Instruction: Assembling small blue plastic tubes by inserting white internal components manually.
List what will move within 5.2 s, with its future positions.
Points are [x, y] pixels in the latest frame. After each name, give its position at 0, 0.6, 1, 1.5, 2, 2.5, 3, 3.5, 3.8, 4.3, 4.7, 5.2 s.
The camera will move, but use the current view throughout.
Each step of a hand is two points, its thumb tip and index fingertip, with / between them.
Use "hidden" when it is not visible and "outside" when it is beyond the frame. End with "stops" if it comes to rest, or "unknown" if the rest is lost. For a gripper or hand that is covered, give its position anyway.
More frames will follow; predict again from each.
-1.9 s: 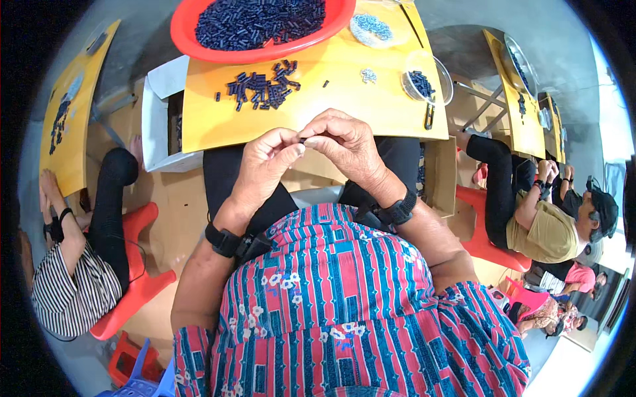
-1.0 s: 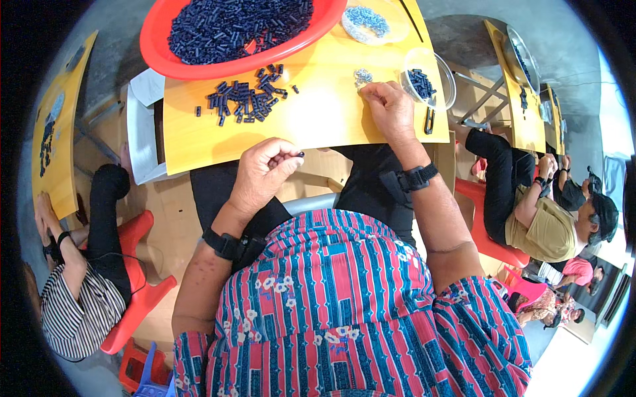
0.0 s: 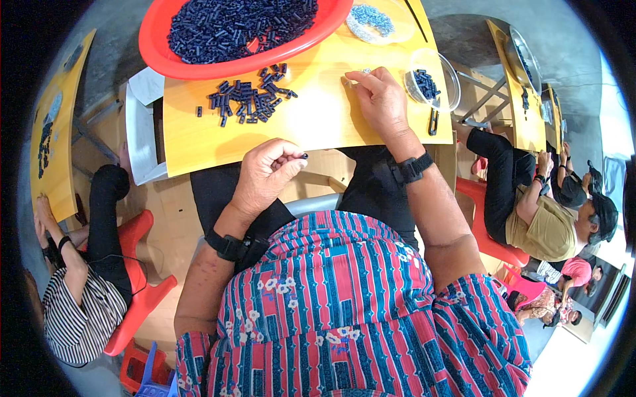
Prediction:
dark blue plastic tube: [304, 156] [304, 157] [305, 155] [307, 156] [300, 145] [295, 145] [297, 151] [300, 146] [297, 146] [291, 154] stops
small white insert: [350, 83] [343, 86] [341, 87] [341, 88] [330, 97] [299, 141] [298, 152] [301, 146] [297, 145] [291, 146] stops
left hand: [302, 163]/[299, 160] [302, 163]/[298, 161] [303, 162]/[300, 159] [304, 162]/[300, 159] [300, 153]/[299, 149] [293, 153]/[295, 152] [296, 157]/[298, 158] [297, 155]/[300, 157] [294, 153]/[298, 154] [291, 158]/[291, 158] [284, 154]/[284, 153] [287, 158]/[284, 155]
right hand: [357, 86]/[351, 79] [351, 86]/[346, 83] [349, 87]/[348, 87] [349, 88]/[345, 87] [339, 97]/[338, 93] [306, 136]/[304, 130] [310, 152]/[303, 144] [310, 146]/[302, 142] [309, 145]/[299, 140] [299, 154]/[293, 154] [309, 108]/[309, 100] [309, 97]/[309, 87]

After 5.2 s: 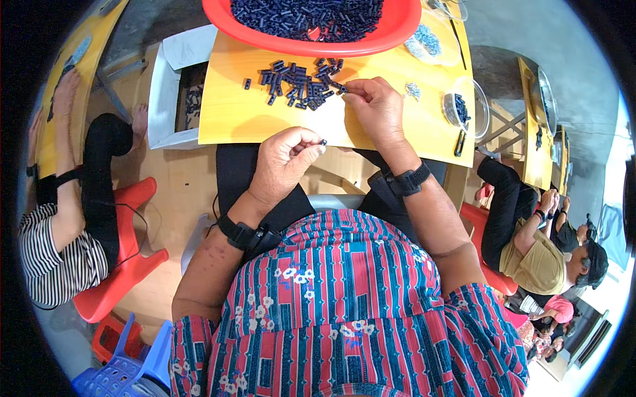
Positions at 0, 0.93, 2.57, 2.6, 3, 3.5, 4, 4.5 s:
dark blue plastic sleeve: [342, 91] [358, 97] [329, 156] [328, 157] [327, 158] [325, 156] [327, 153] [320, 155]
right hand: [348, 97]/[350, 88] [358, 100]/[355, 96] [336, 139]/[328, 140] [336, 139]/[328, 140] [336, 143]/[329, 142] [340, 145]/[328, 142] [334, 136]/[325, 132] [330, 141]/[323, 136]

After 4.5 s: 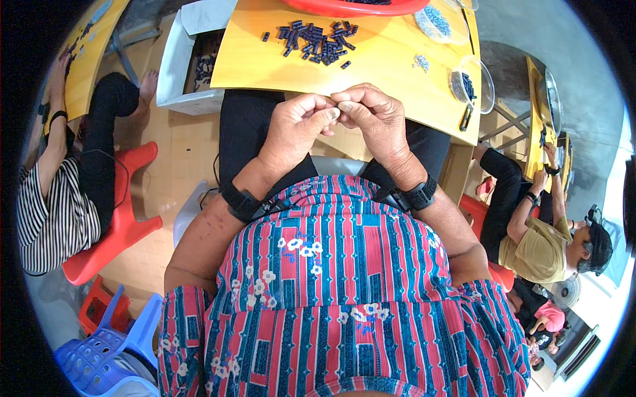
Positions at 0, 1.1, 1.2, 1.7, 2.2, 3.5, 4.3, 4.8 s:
dark blue plastic tube: [336, 107] [356, 105] [358, 98] [357, 93] hidden hidden [344, 94] [404, 83]
dark blue plastic sleeve: [337, 106] [358, 105] [359, 98] [357, 93] hidden hidden [344, 94] [404, 83]
left hand: [335, 112]/[337, 114] [352, 109]/[350, 101] [353, 104]/[350, 95] [351, 97]/[349, 92] [349, 103]/[349, 97] [346, 116]/[341, 111] [343, 100]/[342, 100] [320, 112]/[323, 107]
right hand: [343, 104]/[336, 98] [374, 86]/[362, 83] [373, 84]/[362, 84] [365, 84]/[362, 88] [355, 98]/[362, 96] [349, 111]/[362, 112] [347, 112]/[339, 87] [400, 94]/[404, 75]

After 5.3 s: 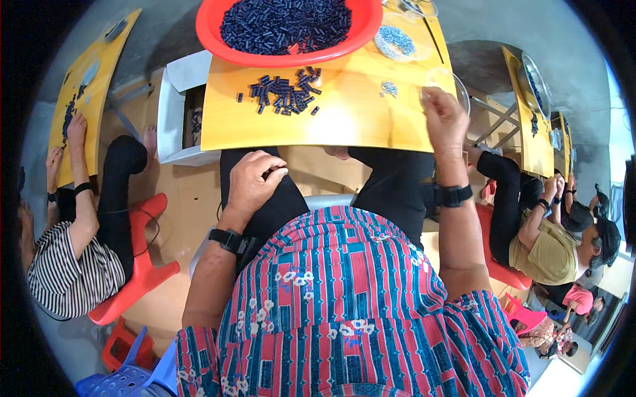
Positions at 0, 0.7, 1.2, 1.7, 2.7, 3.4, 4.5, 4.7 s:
dark blue plastic tube: hidden [322, 98] [332, 111] [321, 142] [317, 150] [329, 152] stops
left hand: [282, 170]/[280, 165] [285, 176]/[283, 172] [290, 173]/[288, 169] [317, 155]/[318, 149] [312, 153]/[317, 154] [326, 160]/[324, 152] stops
right hand: [423, 104]/[424, 93] [327, 103]/[327, 94] [336, 113]/[337, 109] [330, 141]/[326, 138] [323, 152]/[316, 145] [346, 142]/[345, 137] [391, 108]/[389, 105] [389, 108]/[388, 105]

